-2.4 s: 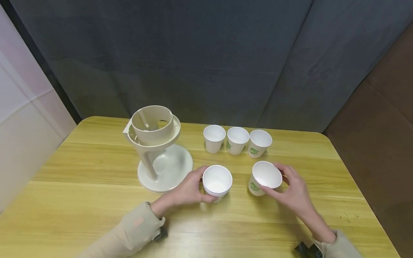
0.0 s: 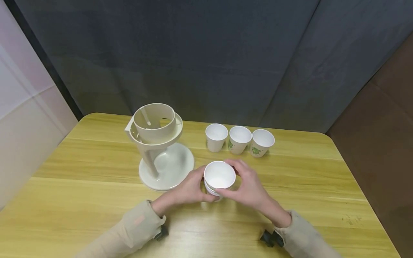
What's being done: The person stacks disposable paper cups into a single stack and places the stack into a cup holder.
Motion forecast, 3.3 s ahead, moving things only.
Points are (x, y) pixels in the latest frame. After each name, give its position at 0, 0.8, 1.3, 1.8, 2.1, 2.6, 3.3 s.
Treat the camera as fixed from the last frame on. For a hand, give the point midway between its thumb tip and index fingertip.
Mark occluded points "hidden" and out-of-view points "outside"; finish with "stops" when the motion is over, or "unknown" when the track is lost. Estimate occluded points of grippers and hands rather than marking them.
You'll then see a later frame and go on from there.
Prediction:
right hand: (210, 176) (212, 177) (233, 168) (249, 163) (258, 158) (262, 150) (259, 142)

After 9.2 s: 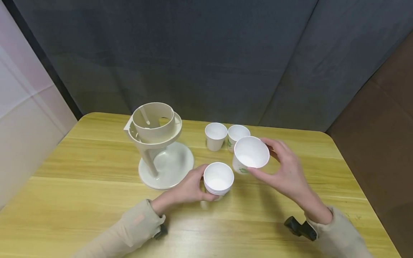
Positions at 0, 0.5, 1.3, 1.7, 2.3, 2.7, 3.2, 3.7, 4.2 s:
white paper cup with green print: (250, 156) (229, 160) (220, 173) stops
right hand: (245, 155) (223, 160) (212, 173) (211, 176) (214, 175) (226, 164) (235, 155) (239, 145) (238, 138)

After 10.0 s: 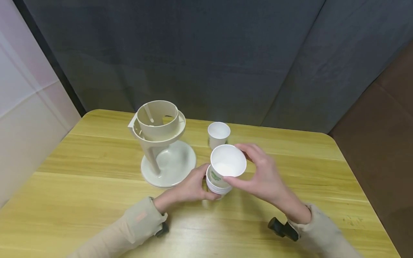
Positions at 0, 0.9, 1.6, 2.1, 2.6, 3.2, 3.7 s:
white paper cup with green print: (227, 163) (223, 173) stops
right hand: (220, 163) (214, 173) (213, 174) (218, 165) (224, 152) (226, 142) unknown

